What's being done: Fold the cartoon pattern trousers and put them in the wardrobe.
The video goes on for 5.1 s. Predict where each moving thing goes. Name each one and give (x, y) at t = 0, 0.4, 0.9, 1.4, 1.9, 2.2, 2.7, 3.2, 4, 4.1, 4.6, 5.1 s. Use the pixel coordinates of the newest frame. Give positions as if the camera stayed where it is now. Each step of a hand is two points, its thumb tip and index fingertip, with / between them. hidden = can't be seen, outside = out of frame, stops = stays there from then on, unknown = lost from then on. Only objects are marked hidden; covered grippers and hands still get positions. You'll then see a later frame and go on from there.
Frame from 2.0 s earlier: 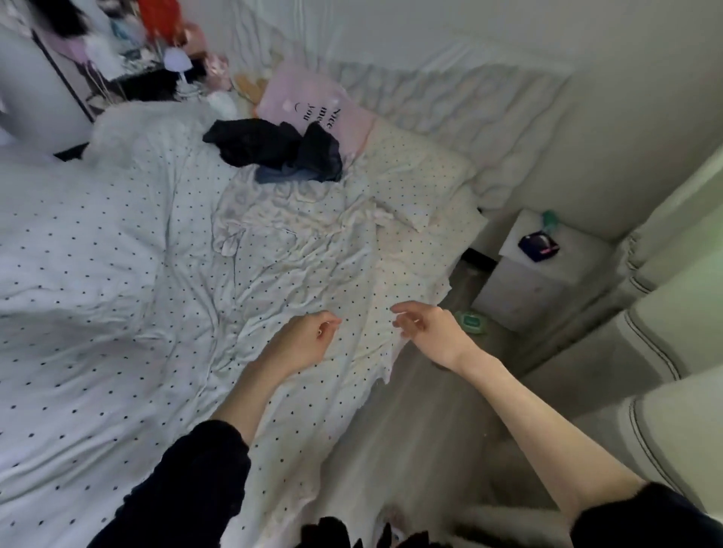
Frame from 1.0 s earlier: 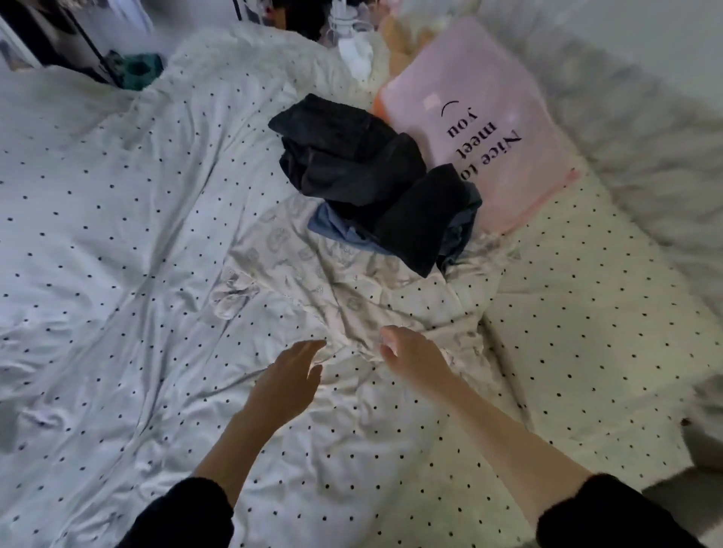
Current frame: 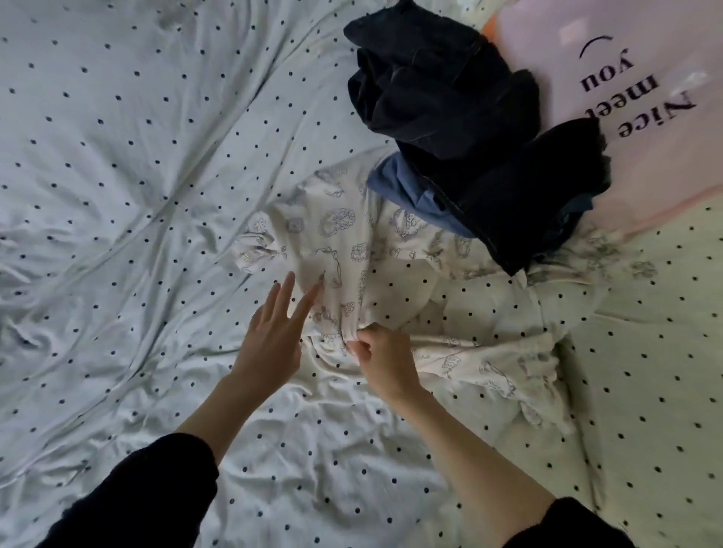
cream cartoon pattern trousers: (345, 266) (355, 309) (376, 476) hidden hidden hidden hidden hidden hidden hidden hidden hidden
left hand: (294, 338)/(310, 276) (326, 361)/(347, 351) (257, 418)/(308, 402) unknown
right hand: (353, 339)/(356, 357) (396, 412)/(414, 423) (371, 440)/(383, 362) unknown

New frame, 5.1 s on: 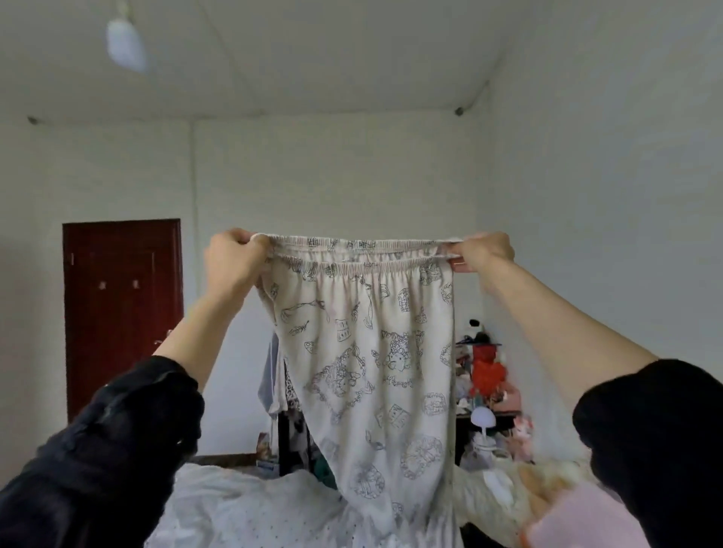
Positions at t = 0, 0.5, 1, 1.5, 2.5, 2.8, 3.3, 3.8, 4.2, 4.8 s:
cream cartoon pattern trousers: (371, 373) (374, 375) outside outside outside outside outside outside (375, 536) (376, 379)
left hand: (257, 239)/(266, 242) (262, 220)/(269, 225) (271, 409)/(287, 413) outside outside outside outside outside/(334, 532) (340, 366)/(333, 367) (349, 216)/(345, 216)
right hand: (449, 251)/(456, 250) (479, 204)/(466, 205) (465, 394)/(452, 399) outside outside (457, 538)/outside outside outside (404, 347)/(403, 347) (416, 210)/(416, 212)

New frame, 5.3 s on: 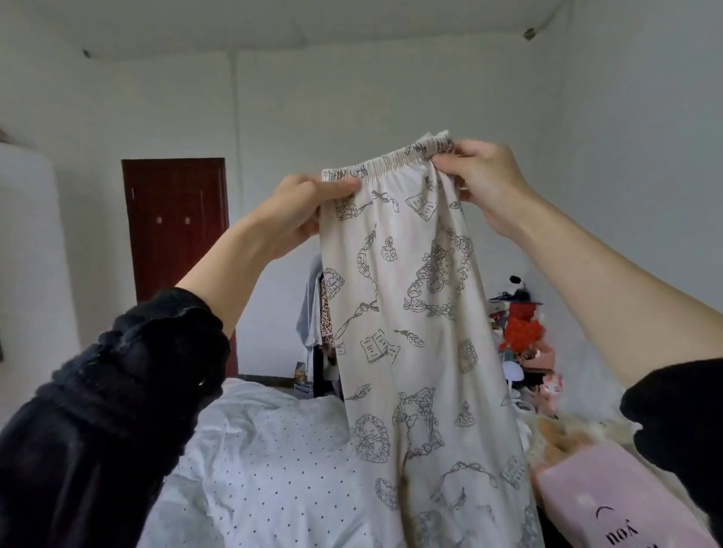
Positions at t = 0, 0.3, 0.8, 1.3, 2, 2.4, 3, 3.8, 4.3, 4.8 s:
cream cartoon pattern trousers: (418, 350) (300, 439) outside outside outside outside outside outside outside outside
left hand: (358, 192)/(358, 201) (231, 318)/(235, 325) outside outside outside outside outside outside outside outside
right hand: (432, 163)/(430, 166) (271, 284)/(268, 283) outside outside outside outside outside outside outside outside

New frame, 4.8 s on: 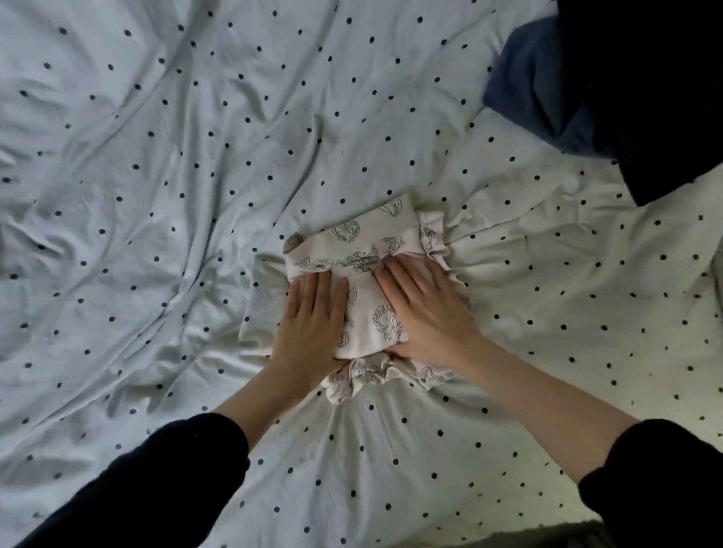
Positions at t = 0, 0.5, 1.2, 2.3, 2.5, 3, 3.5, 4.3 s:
cream cartoon pattern trousers: (369, 294) (352, 241) (336, 359) hidden hidden hidden hidden hidden
left hand: (360, 353)/(337, 272) (279, 259)/(311, 221) (311, 444)/(314, 334) unknown
right hand: (386, 355)/(387, 269) (385, 270)/(397, 214) (367, 442)/(354, 332) unknown

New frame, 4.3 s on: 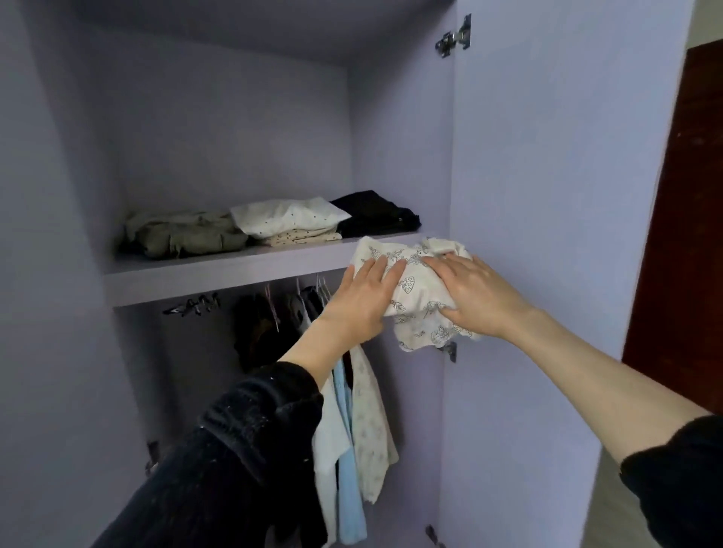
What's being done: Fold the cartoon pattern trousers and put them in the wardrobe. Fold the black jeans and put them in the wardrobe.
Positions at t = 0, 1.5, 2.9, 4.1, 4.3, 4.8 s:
cream cartoon pattern trousers: (412, 288) (204, 224) hidden hidden hidden hidden
left hand: (372, 308)/(399, 253) (196, 219)/(191, 213) unknown
right hand: (430, 306)/(424, 251) (205, 217)/(196, 213) unknown

